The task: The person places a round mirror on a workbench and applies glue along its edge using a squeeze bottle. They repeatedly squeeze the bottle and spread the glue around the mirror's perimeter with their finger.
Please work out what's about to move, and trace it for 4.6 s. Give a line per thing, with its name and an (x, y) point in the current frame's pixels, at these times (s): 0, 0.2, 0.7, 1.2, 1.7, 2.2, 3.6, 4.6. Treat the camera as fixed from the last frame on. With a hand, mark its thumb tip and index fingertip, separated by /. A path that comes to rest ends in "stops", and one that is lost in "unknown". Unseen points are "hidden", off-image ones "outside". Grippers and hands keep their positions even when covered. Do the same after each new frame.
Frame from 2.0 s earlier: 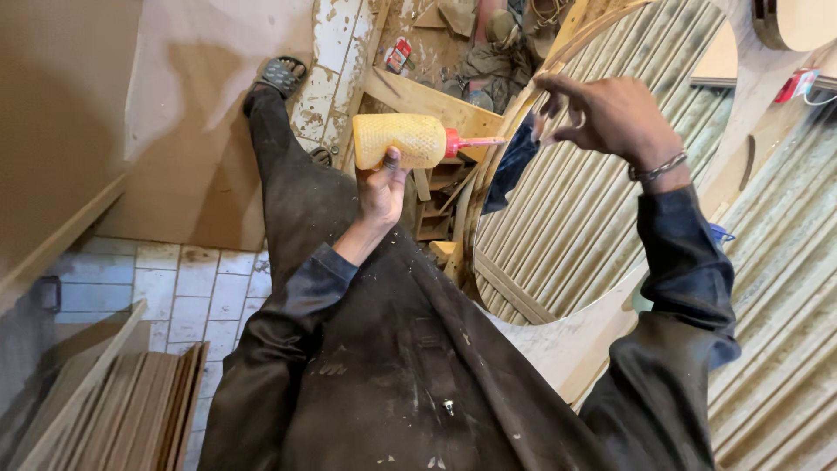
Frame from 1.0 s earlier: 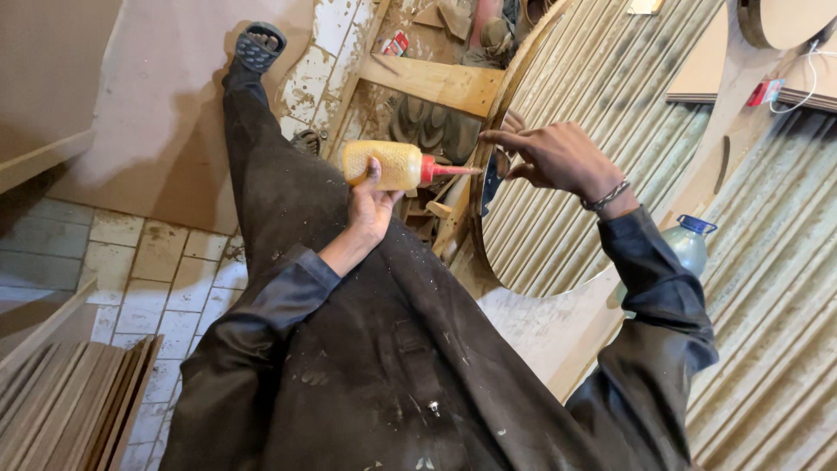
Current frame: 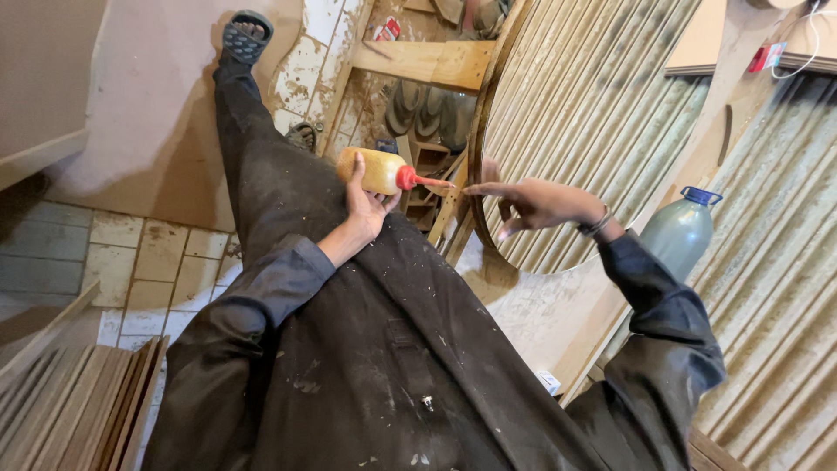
yellow glue squeeze bottle with red nozzle: (377, 171) (376, 160) (357, 142) (350, 130) (335, 118) (331, 117) (327, 118) outside
left hand: (355, 159)/(380, 163) (351, 148)/(380, 153) (329, 128)/(357, 134) (321, 112)/(356, 122) (303, 102)/(340, 108) (300, 103)/(339, 110) (297, 100)/(344, 104) outside
right hand: (500, 236)/(466, 191) (528, 106)/(520, 59) (560, 7)/outside outside (501, 76)/(470, 49) (476, 189)/(446, 170) (470, 170)/(435, 164) (583, 27)/outside

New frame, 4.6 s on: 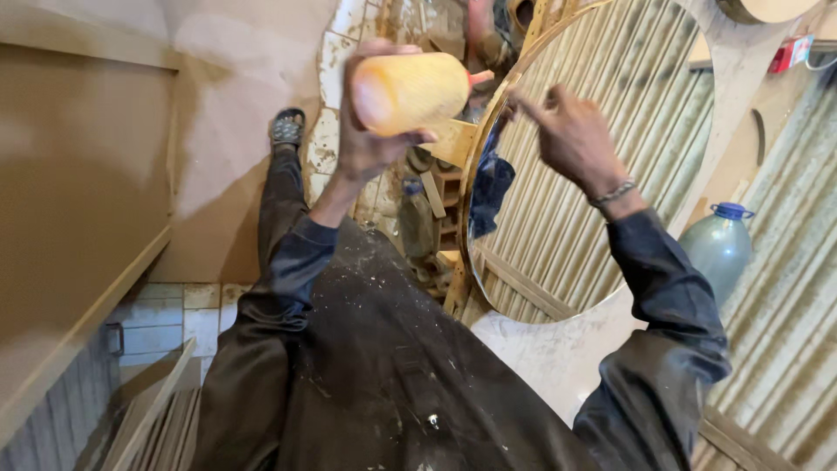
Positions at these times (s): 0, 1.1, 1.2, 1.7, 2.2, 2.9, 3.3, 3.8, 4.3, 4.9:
yellow glue squeeze bottle with red nozzle: (412, 92) (408, 138) (405, 143) (389, 170) (383, 201) (390, 235) (399, 237) (372, 231) (353, 222) (345, 236)
left hand: (432, 138)/(389, 55) (414, 152)/(398, 125) (409, 157)/(395, 131) (388, 181)/(376, 158) (381, 206)/(375, 198) (382, 235)/(384, 226) (389, 235)/(396, 229) (355, 226)/(376, 221) (327, 210)/(359, 205) (313, 218)/(357, 210)
right hand: (556, 108)/(519, 88) (519, 144)/(508, 96) (518, 147)/(505, 101) (512, 175)/(488, 129) (499, 211)/(467, 169) (489, 255)/(461, 217) (494, 268)/(464, 237) (476, 263)/(445, 236) (492, 126)/(461, 96) (468, 170)/(451, 153)

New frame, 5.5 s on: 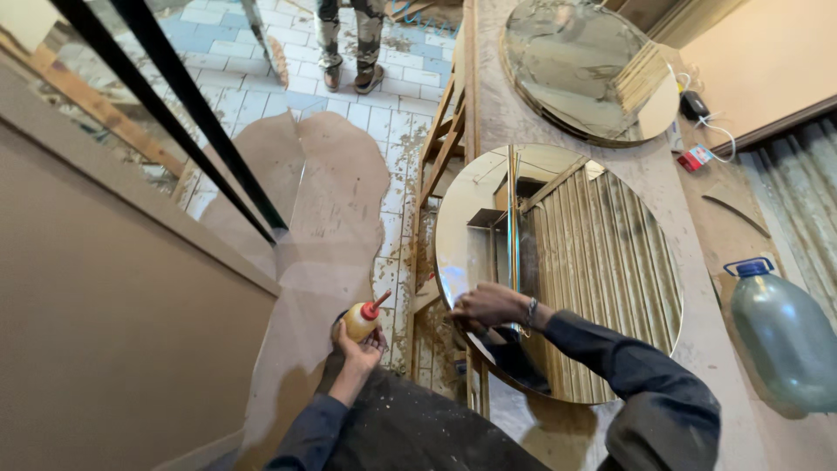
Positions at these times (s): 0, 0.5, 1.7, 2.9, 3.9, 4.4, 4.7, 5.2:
yellow glue squeeze bottle with red nozzle: (358, 322) (395, 279) (536, 278) (549, 358) stops
round mirror with wooden backing: (558, 272) (558, 272) (558, 272) (558, 272) (558, 272) (558, 272) (558, 272) (541, 315)
left hand: (332, 304)/(375, 310) (380, 268)/(416, 281) (423, 239)/(411, 265) (400, 163)/(391, 180) (420, 225)/(429, 226) (452, 227)/(446, 237) (446, 227)/(443, 228) (480, 216)/(476, 240)
right hand: (462, 312)/(438, 313) (424, 309)/(444, 263) (517, 295)/(562, 297) (463, 264)/(465, 266) (461, 384)/(464, 390) (440, 373)/(440, 400) (435, 342)/(435, 376) (433, 382)/(437, 390)

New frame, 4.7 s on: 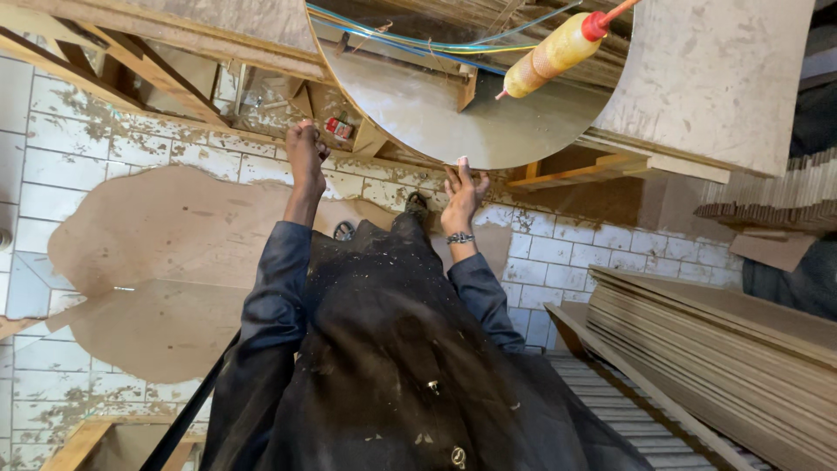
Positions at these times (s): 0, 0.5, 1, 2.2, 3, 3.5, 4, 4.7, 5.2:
yellow glue squeeze bottle with red nozzle: (565, 46) (565, 46) (565, 46) (565, 46) (483, 20) (501, 114) (564, 38) (436, 142) (416, 160)
round mirror with wooden backing: (471, 33) (464, 28) (456, 41) (452, 17) outside outside outside outside outside
left hand: (310, 121)/(311, 126) (306, 68)/(330, 81) (333, 59)/(338, 72) (466, 124)/(459, 121) (374, 208)/(383, 204) (451, 110)/(421, 119) (422, 77)/(414, 88) (355, 187)/(375, 182) (338, 173)/(309, 187)
right hand: (460, 166)/(481, 168) (501, 175)/(493, 168) (506, 171)/(502, 168) outside (491, 19)/outside (481, 45)/outside outside (443, 67)/(386, 3) (429, 91)/(375, 39)

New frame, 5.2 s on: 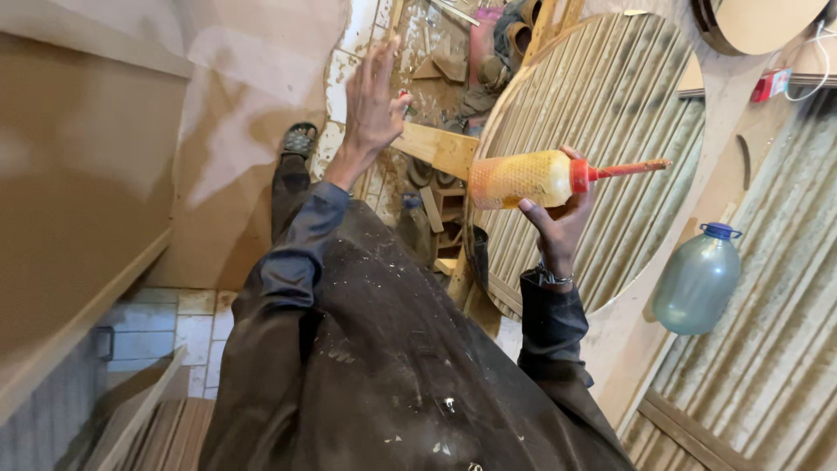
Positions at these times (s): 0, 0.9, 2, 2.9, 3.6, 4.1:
yellow glue squeeze bottle with red nozzle: (526, 179) (500, 169) (445, 91) (404, 131) (383, 181) (387, 206)
left hand: (404, 95)/(393, 54) (430, 134)/(429, 75) (436, 108)/(421, 78) (389, 137)/(390, 122) (366, 185)/(372, 170) (369, 203)/(380, 191)
right hand: (522, 201)/(567, 149) (517, 184)/(529, 144) (519, 142)/(535, 95) (514, 167)/(500, 114) (494, 192)/(469, 151) (490, 217)/(466, 180)

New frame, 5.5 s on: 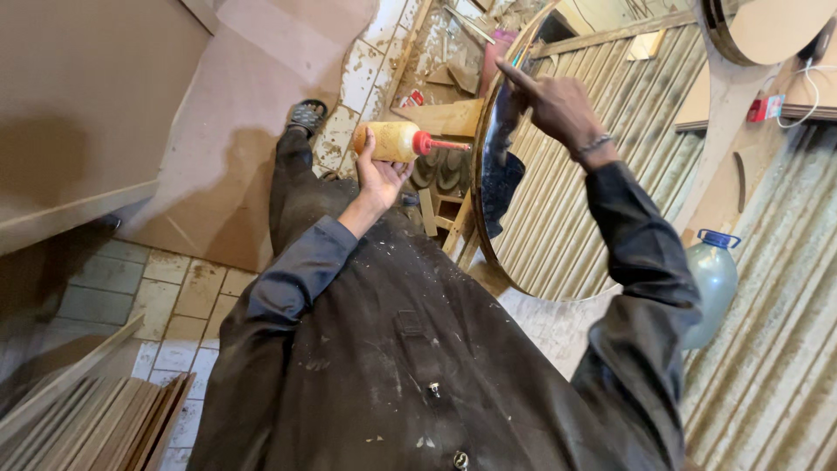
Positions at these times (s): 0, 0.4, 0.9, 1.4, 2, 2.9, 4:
yellow glue squeeze bottle with red nozzle: (390, 141) (374, 112) (399, 38) (489, 10) (479, 39) (436, 73) (460, 36)
left hand: (366, 129)/(392, 129) (355, 112)/(378, 105) (397, 61)/(394, 32) (501, 38)/outside (482, 49)/(464, 26) (429, 70)/(420, 59) (465, 46)/(451, 23)
right hand: (529, 86)/(503, 61) (535, 74)/(513, 43) (526, 161)/(496, 134) (574, 66)/(571, 26) (569, 81)/(558, 52) (573, 95)/(540, 74) (537, 81)/(543, 38)

